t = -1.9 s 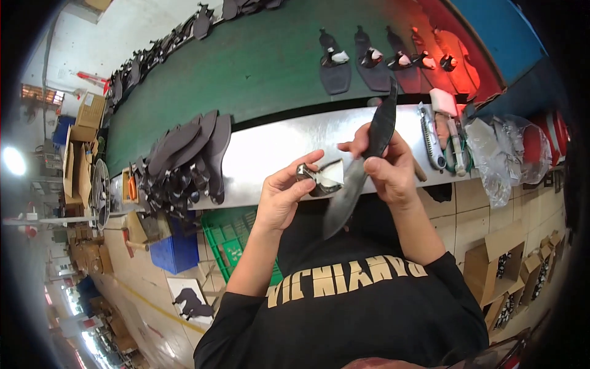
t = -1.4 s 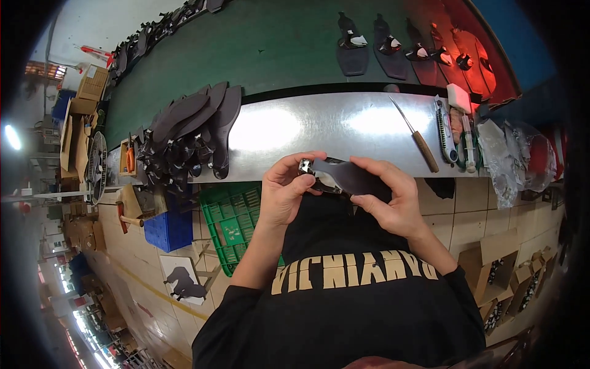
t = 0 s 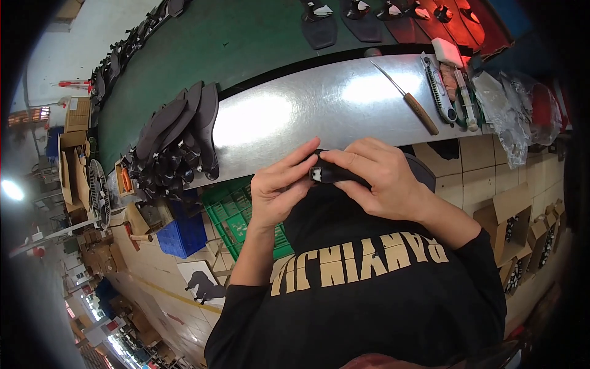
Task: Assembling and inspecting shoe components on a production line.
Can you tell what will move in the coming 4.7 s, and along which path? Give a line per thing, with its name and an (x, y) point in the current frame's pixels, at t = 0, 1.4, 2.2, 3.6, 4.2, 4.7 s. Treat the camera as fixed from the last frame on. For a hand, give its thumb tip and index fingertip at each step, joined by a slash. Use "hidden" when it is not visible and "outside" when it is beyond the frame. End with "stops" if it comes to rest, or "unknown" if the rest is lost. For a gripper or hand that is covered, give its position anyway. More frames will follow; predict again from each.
black shoe sole: (373, 170) (368, 175) (372, 178) (330, 107) (326, 120) (278, 88)
black shoe heel: (319, 172) (310, 171) (317, 182) (295, 165) (283, 172) (288, 176)
wooden-handled awl: (410, 101) (410, 101) (410, 101) (331, 153) (328, 169) (320, 174)
left hand: (308, 181)/(316, 156) (300, 164)/(311, 132) (320, 171)/(330, 166) (287, 144)/(297, 145) (237, 159)/(278, 159) (254, 142)/(284, 154)
right hand: (345, 183)/(332, 158) (341, 192)/(337, 173) (343, 174)/(346, 163) (335, 161)/(321, 142) (337, 173)/(324, 168) (333, 180)/(329, 177)

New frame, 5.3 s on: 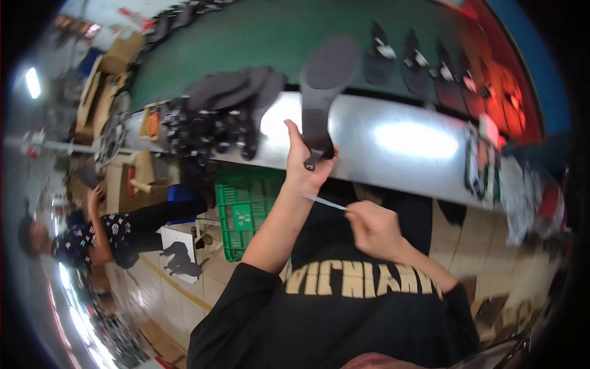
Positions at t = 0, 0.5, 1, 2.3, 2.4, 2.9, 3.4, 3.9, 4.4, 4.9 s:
black shoe sole: (323, 88) (143, 75) hidden hidden hidden hidden hidden hidden hidden hidden
black shoe heel: (314, 159) (138, 113) hidden hidden hidden hidden hidden hidden hidden hidden
black shoe sole: (379, 61) (379, 61) (379, 61) (391, 173) (390, 182) (383, 193) (382, 196) (394, 208) (399, 210) (392, 205)
black shoe heel: (383, 51) (383, 51) (383, 51) (365, 167) (362, 167) (359, 172) (360, 174) (367, 182) (373, 181) (368, 177)
wooden-handled awl: (347, 209) (399, 167) (446, 155) (456, 159) stops
left hand: (282, 120)/(316, 127) (126, 99)/(130, 101) (316, 62)/(311, 49) (355, 169)/(359, 150) (350, 169)/(353, 147) (353, 178)/(358, 155) (354, 183)/(357, 160) (349, 196)/(363, 170) (356, 189)/(372, 169) (353, 188)/(367, 164)
right hand: (353, 216)/(352, 214) (402, 170)/(398, 174) (450, 169)/(452, 150) (396, 194)/(413, 179) (393, 200)/(404, 168) (391, 206)/(395, 176) (392, 203)/(394, 176) (390, 206)/(391, 178) (386, 205)/(387, 181) (384, 208)/(382, 198)

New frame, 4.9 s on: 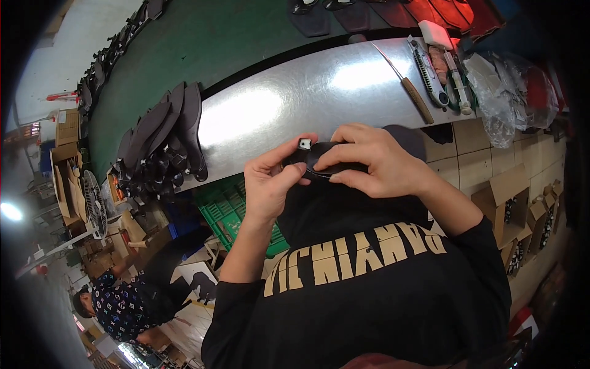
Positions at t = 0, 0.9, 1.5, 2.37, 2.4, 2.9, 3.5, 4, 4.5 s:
black shoe sole: (364, 155) (370, 155) (373, 154) (308, 92) (316, 87) (325, 94) (340, 97) (296, 58) (90, 126)
black shoe heel: (305, 152) (307, 160) (310, 168) (283, 143) (290, 142) (296, 150) (269, 162) (278, 149) (96, 179)
wooden-handled awl: (407, 84) (407, 84) (407, 84) (348, 116) (345, 135) (339, 146) (321, 153) (308, 155) (392, 72)
left hand: (299, 168)/(302, 136) (293, 155)/(304, 129) (313, 155)/(317, 150) (275, 124)/(287, 120) (280, 120)/(293, 119) (274, 121)/(297, 125) (225, 151)/(280, 137) (243, 119)/(272, 121) (88, 175)/(87, 169)
right hand: (340, 176)/(332, 168) (340, 164)/(341, 150) (337, 157)/(343, 150) (358, 131)/(345, 108) (351, 146)/(336, 120) (336, 141)/(319, 129) (326, 158)/(323, 159) (314, 165)/(315, 167) (400, 84)/(390, 68)

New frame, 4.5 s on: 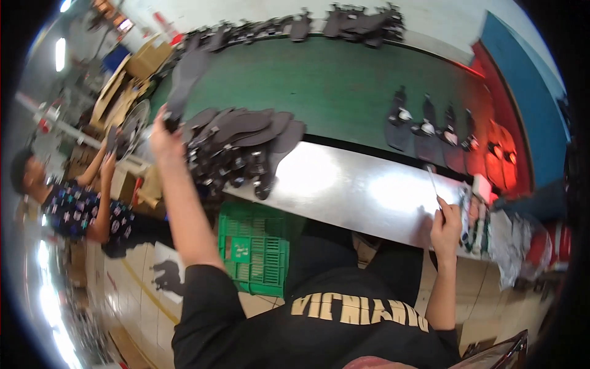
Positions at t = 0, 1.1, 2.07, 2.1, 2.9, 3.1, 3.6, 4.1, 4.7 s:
black shoe sole: (398, 127) (393, 127) (382, 241) (382, 241) (389, 251) (395, 255) (389, 256) stops
black shoe heel: (400, 116) (391, 107) (352, 225) (352, 225) (358, 233) (361, 237) (361, 235) (359, 234) (356, 238)
left hand: (163, 112)/(166, 107) (388, 115)/(384, 103) (347, 229)/(352, 210) (348, 229)/(353, 210) (348, 240)/(358, 222) (344, 245)/(361, 226) (349, 238)/(364, 222) (352, 239)/(363, 220) (351, 227)/(364, 210)
right hand: (440, 213)/(440, 199) (436, 212)/(438, 202) (381, 254)/(386, 229) (382, 254)/(387, 230) (382, 256)/(382, 234) (382, 257)/(383, 235) (376, 256)/(376, 239) (368, 265)/(372, 252) (372, 256)/(379, 244)

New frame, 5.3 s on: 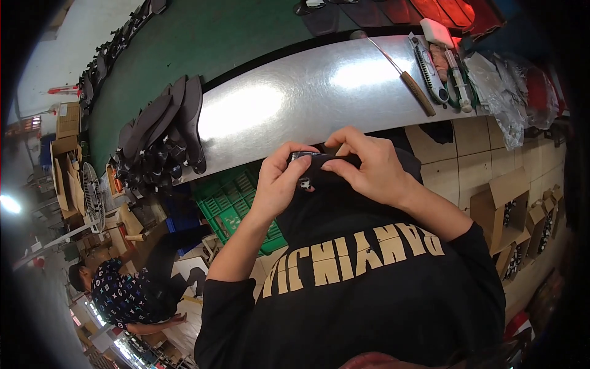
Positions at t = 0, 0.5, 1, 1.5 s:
black shoe sole: (361, 166) (304, 98) (311, 78) (322, 82)
black shoe heel: (302, 172) (241, 160) (286, 148) (297, 152)
wooden-handled awl: (406, 77) (394, 60) (323, 154) (326, 147)
left hand: (307, 159)/(314, 152) (236, 145)/(238, 127) (275, 123)/(288, 122) (277, 121)/(290, 125)
right hand: (330, 164)/(338, 153) (389, 54)/(387, 36) (327, 156)/(311, 122) (329, 157)/(318, 128)

